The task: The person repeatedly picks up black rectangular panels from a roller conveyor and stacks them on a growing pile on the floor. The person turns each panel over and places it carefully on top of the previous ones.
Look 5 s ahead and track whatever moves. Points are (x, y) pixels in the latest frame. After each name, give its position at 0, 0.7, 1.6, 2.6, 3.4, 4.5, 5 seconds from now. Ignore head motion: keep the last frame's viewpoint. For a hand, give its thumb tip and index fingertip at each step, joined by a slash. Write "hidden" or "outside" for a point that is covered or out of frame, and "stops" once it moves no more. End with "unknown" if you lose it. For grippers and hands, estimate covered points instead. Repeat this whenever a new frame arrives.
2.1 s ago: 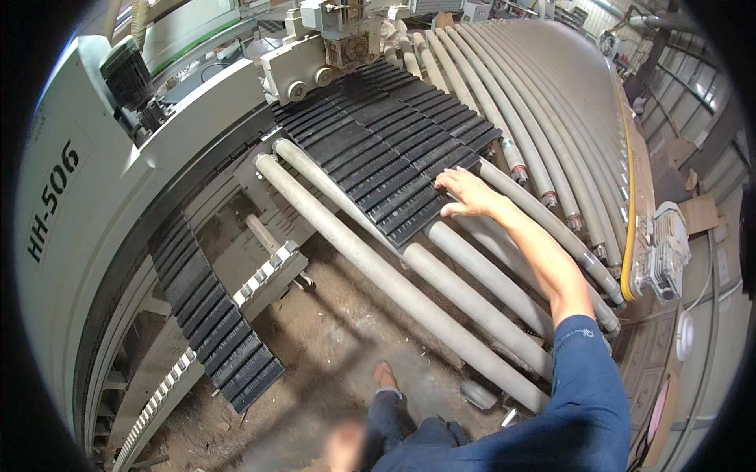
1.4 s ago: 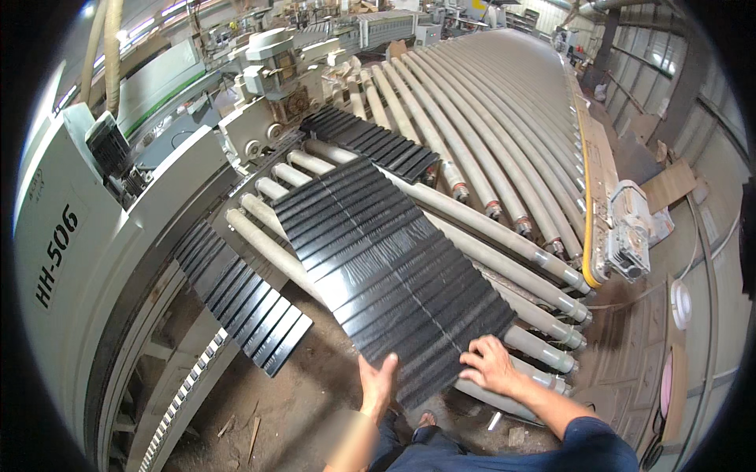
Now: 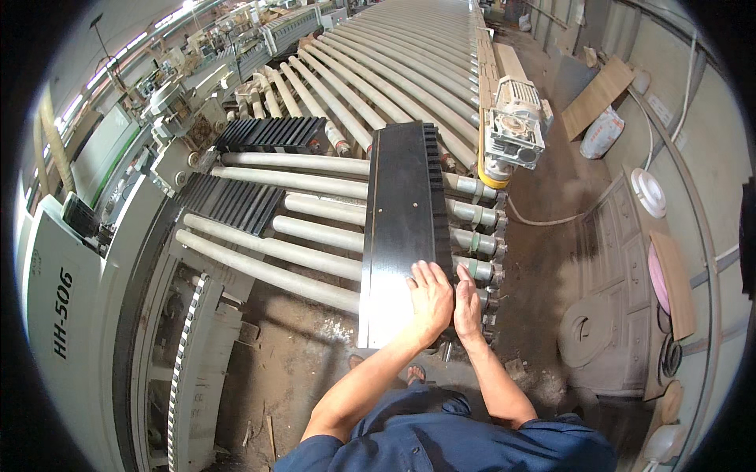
black grooved panel: (399, 236) (416, 222) (405, 210) hidden hidden hidden hidden
black grooved panel: (272, 133) (272, 133) (272, 133) (272, 133) (275, 142) (332, 231) (411, 236)
black grooved panel: (230, 203) (230, 203) (262, 233) (418, 226) (418, 226) (418, 226) hidden
left hand: (445, 284)/(430, 264) (413, 271)/(385, 245) (329, 296)/(323, 286) (374, 214)/(362, 203) (309, 169)/(305, 163) (320, 224)/(339, 225) (384, 219)/(379, 213)
right hand: (463, 284)/(457, 270) (451, 294)/(466, 271) (334, 252)/(334, 253) (457, 337)/(435, 352) (409, 279)/(418, 271) (377, 346)/(382, 331) (413, 347)/(408, 350)

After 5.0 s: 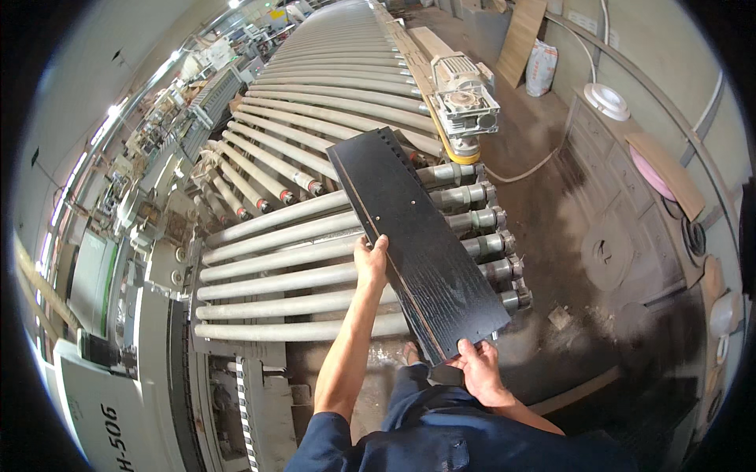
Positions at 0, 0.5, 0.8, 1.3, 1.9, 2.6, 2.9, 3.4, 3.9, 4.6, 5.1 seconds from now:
black grooved panel: hidden hidden hidden hidden hidden hidden hidden (317, 248) (318, 269) (333, 289) (333, 290)
black grooved panel: hidden hidden hidden hidden hidden hidden hidden (319, 241) (319, 264) (333, 279) (332, 282)
black grooved panel: (416, 242) (404, 229) (406, 216) (405, 214) (430, 264) (447, 307) (431, 317) (339, 268) (338, 284) (342, 302) (342, 302)
black grooved panel: hidden hidden hidden hidden hidden hidden hidden (337, 254) (338, 276) (357, 288) (357, 287)
left hand: (384, 237)/(377, 234) (355, 189)/(333, 180) (363, 151)/(346, 149) (375, 138)/(364, 149) (347, 206)/(335, 210) (312, 284)/(306, 280) (297, 312)/(294, 308) (234, 352)/(218, 345) (273, 389)/(254, 375) (302, 393)/(271, 385) (299, 389)/(267, 386)
right hand: (465, 340)/(461, 346) (481, 335)/(471, 341) (480, 323)/(474, 328) (475, 330)/(471, 333) (555, 344)/(549, 346) (577, 274)/(574, 272) (570, 254)/(571, 242) (453, 164)/(428, 141) (430, 165)/(409, 144) (432, 111)/(422, 124) (436, 108)/(427, 122)

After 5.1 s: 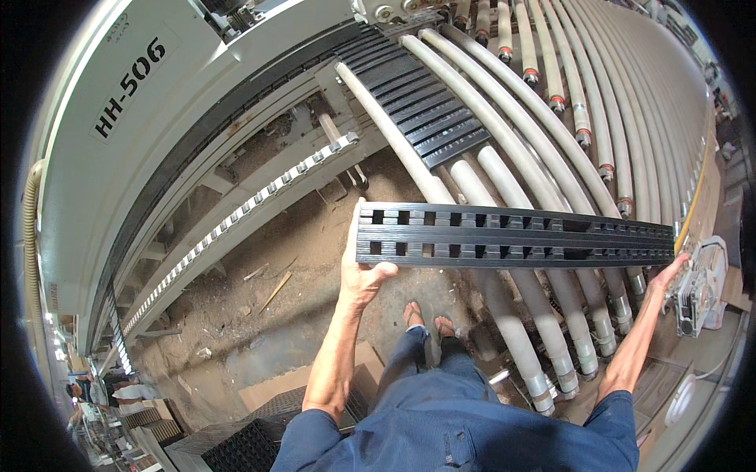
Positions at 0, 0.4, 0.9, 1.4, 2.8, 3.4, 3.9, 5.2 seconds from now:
black grooved panel: (520, 230) (537, 231) (558, 236) hidden hidden hidden hidden hidden
black grooved panel: (520, 217) (537, 218) (558, 224) hidden hidden hidden hidden hidden
black grooved panel: (520, 256) (535, 254) (557, 259) (527, 234) outside outside outside hidden
black grooved panel: (520, 243) (536, 241) (557, 248) hidden hidden hidden hidden hidden
left hand: (400, 271)/(359, 205) (376, 260)/(339, 216) (353, 261)/(335, 227) (394, 238)/(372, 201) outside outside unknown
right hand: (687, 256)/(671, 242) (678, 259)/(674, 252) (674, 262)/(654, 236) (688, 261)/(674, 243) (277, 400)/(305, 400) (297, 450)/(302, 433) outside unknown

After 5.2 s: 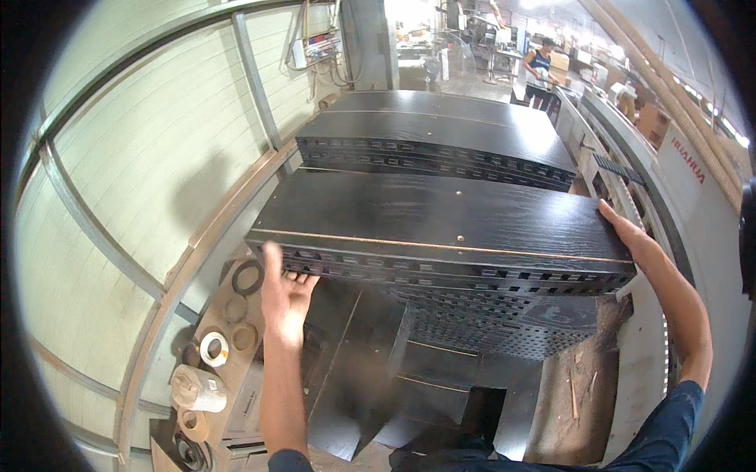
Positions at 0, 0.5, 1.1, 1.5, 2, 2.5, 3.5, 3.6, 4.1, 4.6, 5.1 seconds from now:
black grooved panel: (443, 218) (413, 186) (410, 176) (399, 184) (391, 178) (444, 180) (510, 189) stops
left hand: (271, 245)/(291, 243) (274, 188)/(279, 193) (266, 180)/(273, 199) (251, 178)/(263, 195) (255, 212)/(245, 180) (244, 176)/(263, 175) (525, 161)/(510, 140) (525, 161)/(508, 140) (513, 156)/(496, 133) (340, 158)/(316, 162) (346, 164)/(322, 162)
right hand: (600, 201)/(587, 223) (575, 186)/(566, 203) (577, 186)/(564, 198) (580, 188)/(565, 196) (570, 183)/(554, 197) (547, 262)/(549, 249) (540, 263)/(548, 244) (543, 263)/(549, 244) (567, 222)/(555, 219) (566, 206)/(543, 207) (548, 161)/(533, 163)

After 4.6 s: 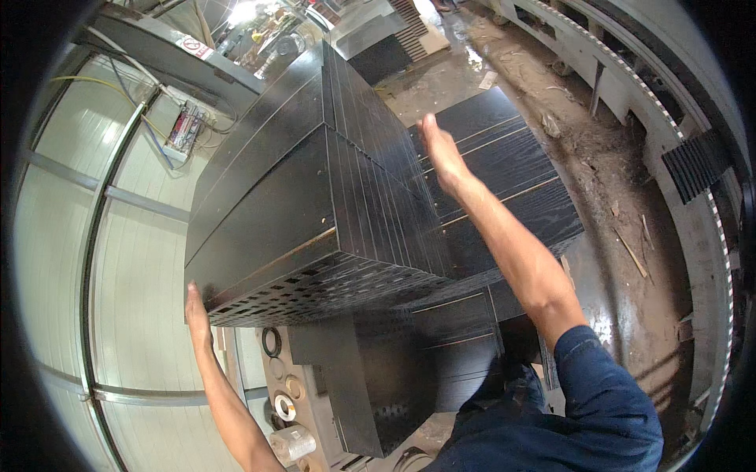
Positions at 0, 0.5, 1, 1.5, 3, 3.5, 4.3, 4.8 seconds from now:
right hand: (425, 114)/(411, 127) (366, 80)/(368, 86) (352, 67)/(360, 71) (393, 104)/(393, 107) (341, 33)/(339, 46) (362, 51)/(363, 63) (390, 81)/(385, 88) (553, 388)/(496, 360)

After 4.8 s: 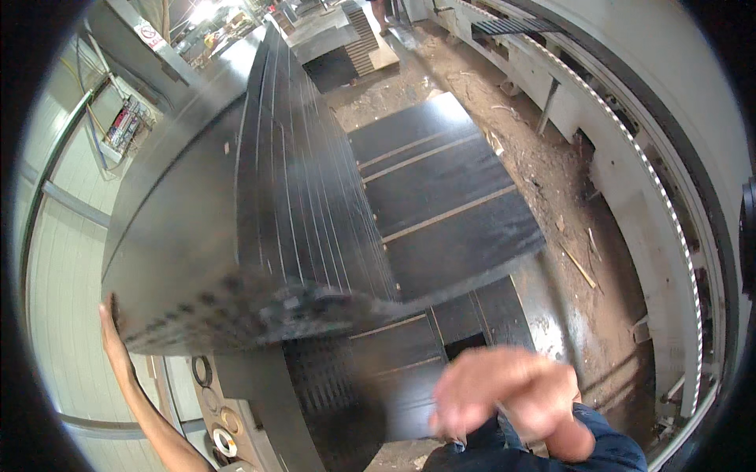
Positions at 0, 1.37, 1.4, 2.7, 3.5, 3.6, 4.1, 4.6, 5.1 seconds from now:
black grooved panel: hidden hidden hidden (656, 466) (648, 441) (651, 449) outside outside outside

